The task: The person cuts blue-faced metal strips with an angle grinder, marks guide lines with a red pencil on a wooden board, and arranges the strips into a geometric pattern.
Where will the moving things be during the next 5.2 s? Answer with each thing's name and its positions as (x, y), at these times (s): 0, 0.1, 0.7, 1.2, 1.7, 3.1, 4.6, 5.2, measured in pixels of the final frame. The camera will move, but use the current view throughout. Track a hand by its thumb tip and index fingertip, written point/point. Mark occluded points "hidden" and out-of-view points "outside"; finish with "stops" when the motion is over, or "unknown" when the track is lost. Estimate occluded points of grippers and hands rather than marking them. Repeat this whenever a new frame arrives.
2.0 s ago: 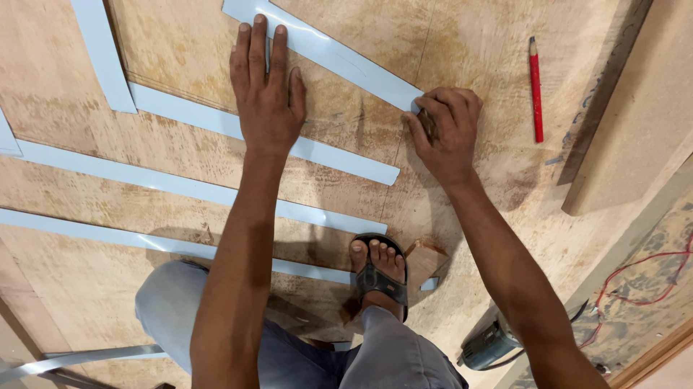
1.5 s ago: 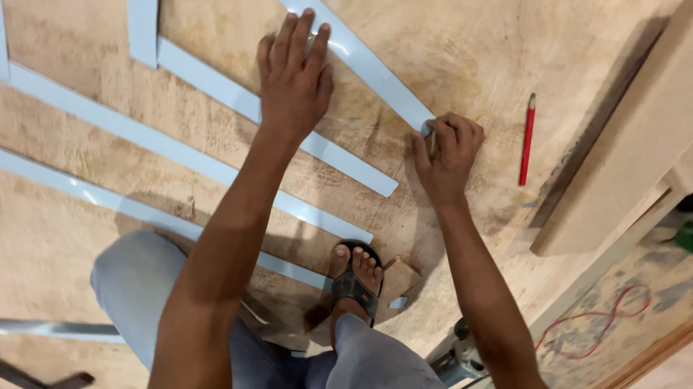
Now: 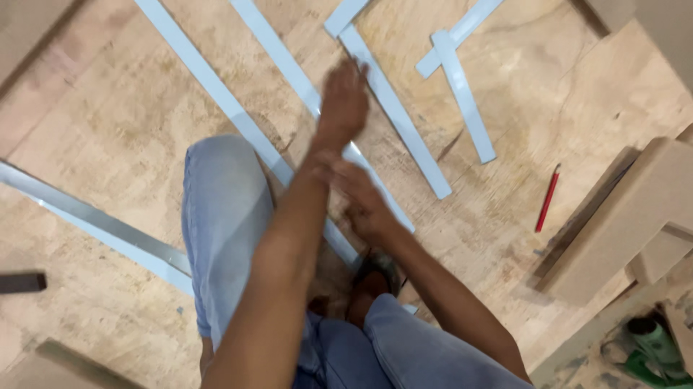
long blue metal strip: (316, 106) (316, 106) (325, 118) (328, 118) (317, 105) stops
left hand: (365, 94)/(359, 62) (329, 90)/(315, 57) (295, 79)/(271, 54) (306, 80)/(281, 50) (375, 98)/(370, 58) (374, 107)/(371, 69) stops
right hand: (337, 204)/(320, 179) (358, 196)/(360, 172) (370, 201)/(382, 190) (363, 190)/(376, 173) (281, 210)/(285, 200) (283, 251)/(293, 240) (292, 269)/(299, 256) (288, 222)/(294, 212)

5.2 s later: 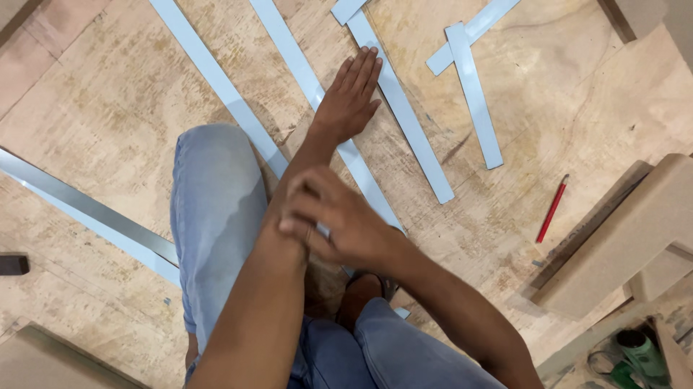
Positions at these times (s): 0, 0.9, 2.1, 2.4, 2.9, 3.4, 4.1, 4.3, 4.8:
left hand: (382, 98)/(379, 56) (381, 97)/(379, 54) (389, 104)/(387, 62) (389, 102)/(388, 59) (366, 97)/(362, 55) (417, 119)/(413, 91) (419, 117)/(424, 133) (419, 118)/(423, 137) (428, 122)/(415, 151)
right hand: (277, 228)/(284, 217) (272, 259)/(280, 247) (270, 266)/(279, 252) (293, 188)/(298, 181) (392, 149)/(389, 151) (474, 127)/(422, 108) (446, 147)/(409, 121) (441, 151)/(409, 126) (432, 160)/(406, 140)

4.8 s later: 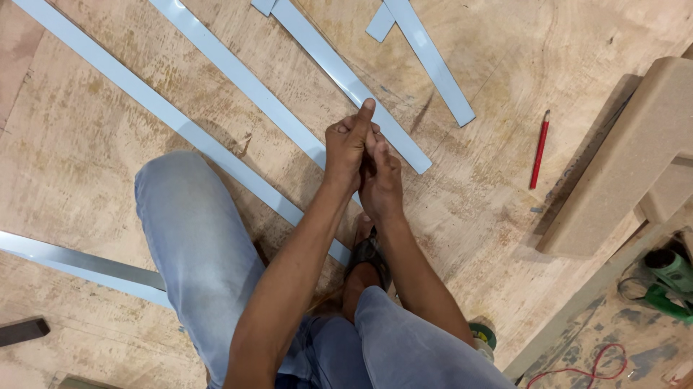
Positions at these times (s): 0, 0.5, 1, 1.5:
left hand: (371, 102)/(369, 135) (364, 98)/(374, 130) (340, 100)/(366, 127) (386, 129)/(389, 85)
right hand: (385, 141)/(359, 125) (385, 140)/(362, 124) (362, 146)/(351, 130) (381, 156)/(391, 97)

